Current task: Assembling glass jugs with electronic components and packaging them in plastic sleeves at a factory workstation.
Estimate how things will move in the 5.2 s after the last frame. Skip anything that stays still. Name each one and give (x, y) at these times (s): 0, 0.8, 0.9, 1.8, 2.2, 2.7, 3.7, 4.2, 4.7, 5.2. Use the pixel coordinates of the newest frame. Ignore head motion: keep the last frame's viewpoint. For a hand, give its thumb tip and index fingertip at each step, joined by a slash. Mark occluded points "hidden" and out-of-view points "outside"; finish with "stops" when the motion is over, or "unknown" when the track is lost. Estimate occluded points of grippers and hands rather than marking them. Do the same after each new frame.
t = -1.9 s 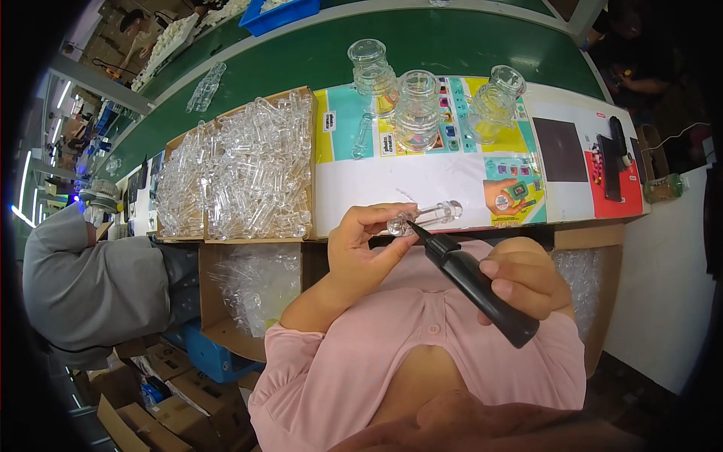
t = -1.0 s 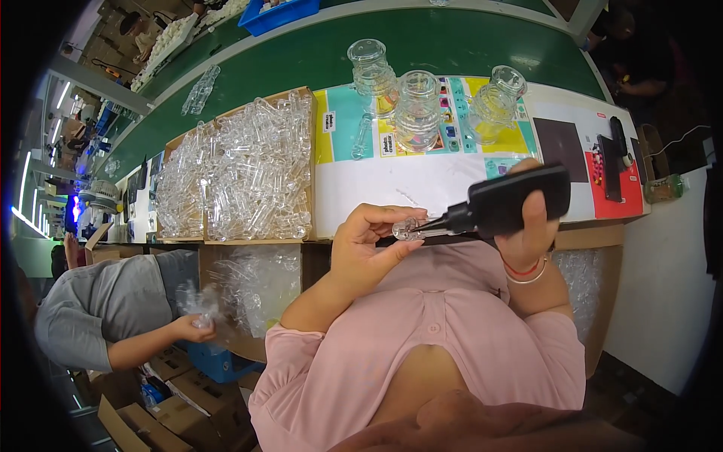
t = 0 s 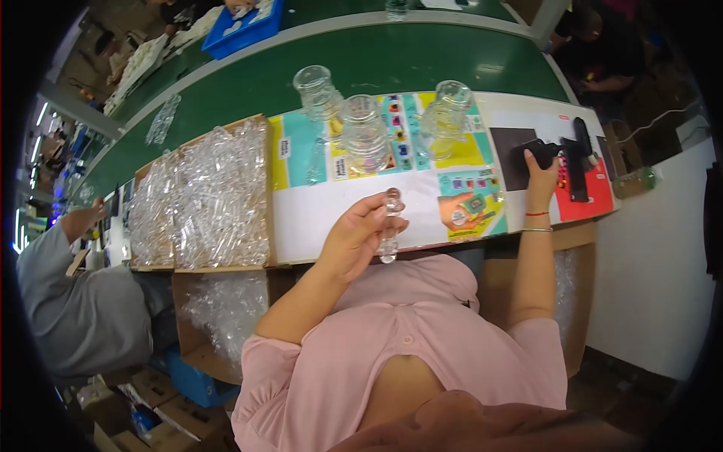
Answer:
clear glass jug body: (364, 133) (364, 133) (364, 133) (379, 212) (380, 219) (423, 360) (254, 252) (264, 231) (299, 230) (322, 244)
small clear glass handle: (391, 225) (414, 235) (422, 234) (433, 242) (426, 247) (367, 263) (266, 284) (273, 269) (297, 269) hidden
small clear glass handle: (315, 160) (315, 160) (315, 160) (315, 160) (315, 160) (315, 160) (331, 189) (343, 209) (374, 225) (393, 248)
left hand: (380, 211)/(391, 196) (405, 218)/(409, 215) (410, 220)/(412, 215) (397, 275)/(359, 191) (395, 279)/(370, 199) (397, 347)/(423, 314) (257, 280)/(259, 231) (276, 260)/(267, 208) (325, 268)/(293, 208) (348, 292)/(325, 219)
right hand: (529, 152)/(539, 146) (466, 230)/(469, 194) (456, 233)/(458, 196) (450, 242)/(445, 203) (433, 255)/(437, 221) (458, 322)/(412, 299) (326, 178)/(304, 168) (339, 203)/(322, 183) (384, 212)/(357, 195) (402, 227)/(377, 192)

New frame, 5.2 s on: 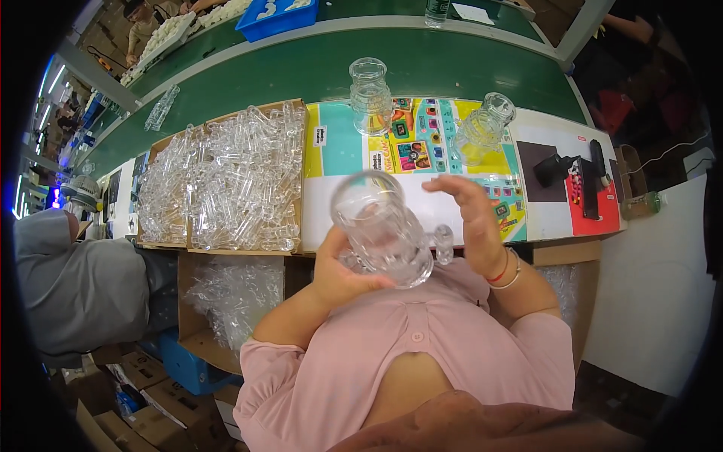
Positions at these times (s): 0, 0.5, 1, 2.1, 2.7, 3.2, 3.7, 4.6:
black glue bottle: (550, 169) (550, 169) (550, 169) (550, 169) (550, 169) (550, 169) (550, 169) (561, 198)
clear glass jug body: (384, 232) (435, 330) (379, 195) (313, 52) (281, 64) stops
small clear glass handle: (443, 243) (434, 226) (424, 210) hidden hidden hidden hidden hidden
small clear glass handle: hidden hidden hidden hidden hidden (185, 138) (304, 167) (389, 186)
left hand: (395, 283)/(373, 210) (412, 335)/(426, 301) (390, 252)/(360, 185) (316, 83)/(299, 67) (194, 147)/(188, 147) (184, 143)/(179, 142) (279, 164)/(282, 157) (396, 196)/(399, 167)
right hand: (458, 222)/(433, 188) (467, 301)/(421, 291) (436, 219)/(428, 192) (455, 236)/(454, 230) (457, 233)/(453, 226) (457, 233)/(454, 224) (514, 214)/(532, 204) (550, 201)/(564, 187)

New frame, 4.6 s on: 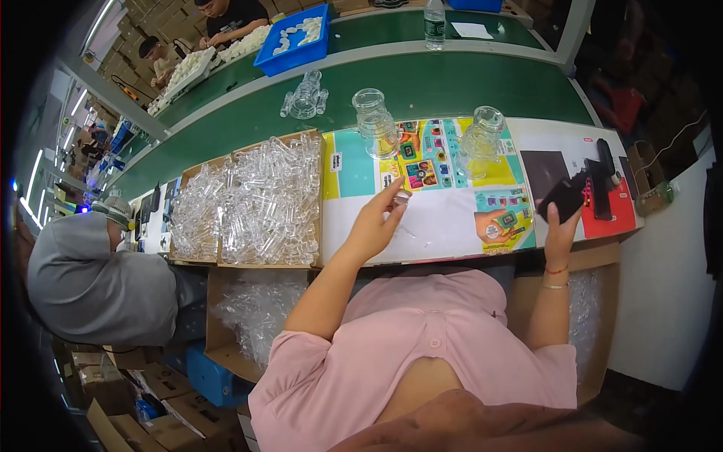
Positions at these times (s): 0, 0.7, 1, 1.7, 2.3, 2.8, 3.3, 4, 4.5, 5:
black glue bottle: (564, 199) (546, 189) (509, 214) (486, 245) (489, 245) (481, 277) (482, 288) (475, 298) (478, 286) (497, 188)
small clear glass handle: (396, 202) (418, 219) (430, 227) (427, 230) (428, 233) (415, 237) (424, 267) (407, 255) (409, 244) (374, 188)
left hand: (403, 211)/(404, 184) (409, 235)/(406, 211) (421, 252)/(403, 233) (420, 260)/(403, 239) (418, 262)/(405, 241) (412, 258)/(408, 236) (413, 275)/(404, 239) (412, 272)/(397, 239) (409, 265)/(393, 245) (388, 197)/(375, 175)
right hand: (554, 203)/(567, 188) (574, 194)/(559, 177) (547, 205)/(522, 185) (503, 255)/(502, 215) (504, 249)/(500, 219) (473, 293)/(494, 256) (473, 317)/(503, 280) (477, 339)/(492, 301) (475, 321)/(495, 280) (518, 178)/(504, 174)

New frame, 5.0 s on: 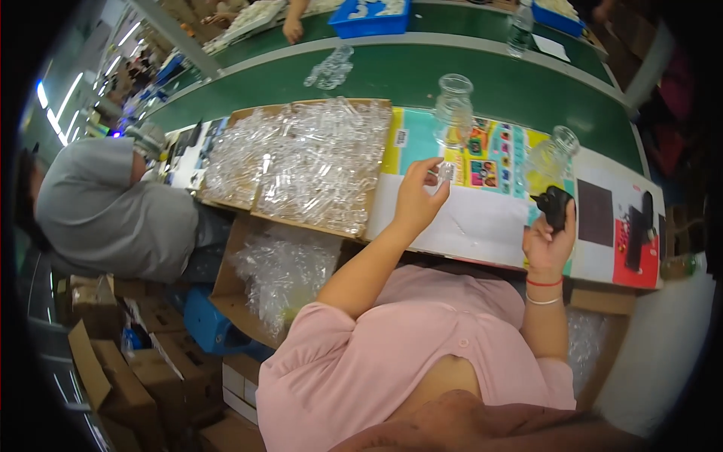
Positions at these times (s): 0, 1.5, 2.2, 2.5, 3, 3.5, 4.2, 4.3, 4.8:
black glue bottle: (552, 207) (576, 233) (572, 269) (563, 273) (560, 273) (557, 279) (553, 302) (552, 302) (536, 318)
small clear glass handle: (442, 174) (513, 207) stops
small clear glass handle: hidden (485, 208) (500, 227) (499, 227) (498, 225) (491, 227) (477, 250) (477, 254) (490, 261)
left hand: (446, 186)/(439, 161) (456, 215)/(460, 197) (476, 253)/(473, 222) (476, 254)/(474, 225) (473, 254)/(473, 228) (468, 247)/(478, 227) (471, 265)/(468, 226) (471, 270)/(468, 233) (471, 267)/(464, 233)
right hand: (573, 203)/(561, 196) (597, 226)/(580, 223) (588, 287)/(586, 242) (569, 294)/(576, 248) (561, 286)/(568, 253) (542, 291)/(565, 259) (527, 330)/(567, 298) (529, 331)/(567, 299) (526, 327)/(544, 322)

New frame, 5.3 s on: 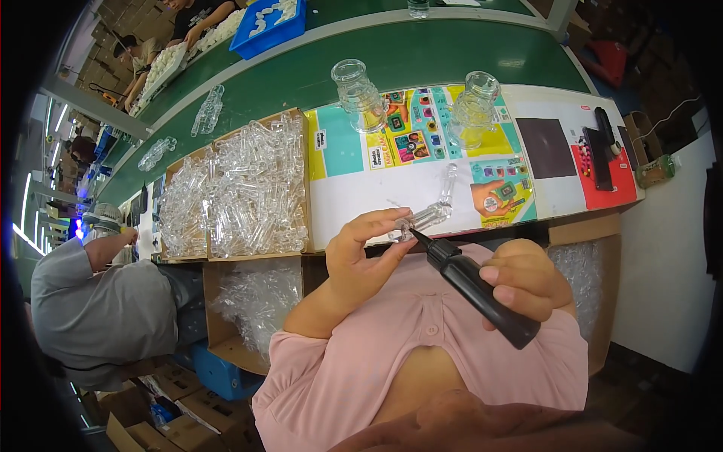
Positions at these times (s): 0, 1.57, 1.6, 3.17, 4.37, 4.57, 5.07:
black glue bottle: (481, 292) (558, 151) stops
clear glass jug body: (473, 108) (473, 108) (473, 108) (467, 256) (380, 207) (383, 202) (416, 198)
small clear glass handle: (448, 186) (448, 186) (448, 186) (448, 186) (448, 186) (450, 190) (465, 200)
small clear glass handle: (421, 220) (477, 200) (484, 201) hidden hidden (367, 241) (376, 231)
left hand: (412, 243)/(390, 223) (475, 188)/(465, 185) (479, 188)/(468, 184) (441, 285)/(451, 213) (360, 230)/(376, 195) (369, 221)/(372, 188) (417, 245)/(394, 184)
right hand: (483, 303)/(499, 294) (525, 199)/(548, 166) (516, 200)/(534, 167) (554, 222)/(496, 171) (450, 203)/(443, 170) (466, 186)/(449, 170) (470, 219)/(462, 195)

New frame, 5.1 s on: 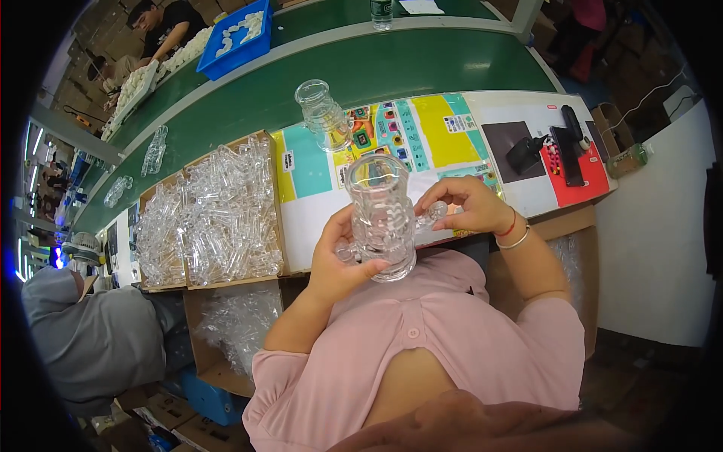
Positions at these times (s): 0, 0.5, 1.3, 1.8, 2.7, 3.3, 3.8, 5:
clear glass jug body: (382, 218) (383, 223) (429, 337) (392, 225) (225, 95) (265, 91) (246, 101) (246, 101)
small clear glass handle: (430, 217) (439, 231) (438, 244) (437, 252) hidden hidden hidden hidden
small clear glass handle: (346, 253) (346, 262) (354, 265) (359, 267) hidden hidden hidden hidden
left hand: (387, 264)/(360, 204) (389, 273)/(357, 208) (409, 345)/(434, 328) (387, 261)/(376, 203) (255, 123)/(216, 109) (260, 108)/(252, 96) (167, 228)/(160, 229) (168, 208)/(161, 207)
right hand: (438, 232)/(428, 209) (437, 241)/(431, 213) (466, 314)/(423, 296) (421, 172)/(389, 191) (449, 209)/(448, 192) (452, 220)/(449, 211) stops

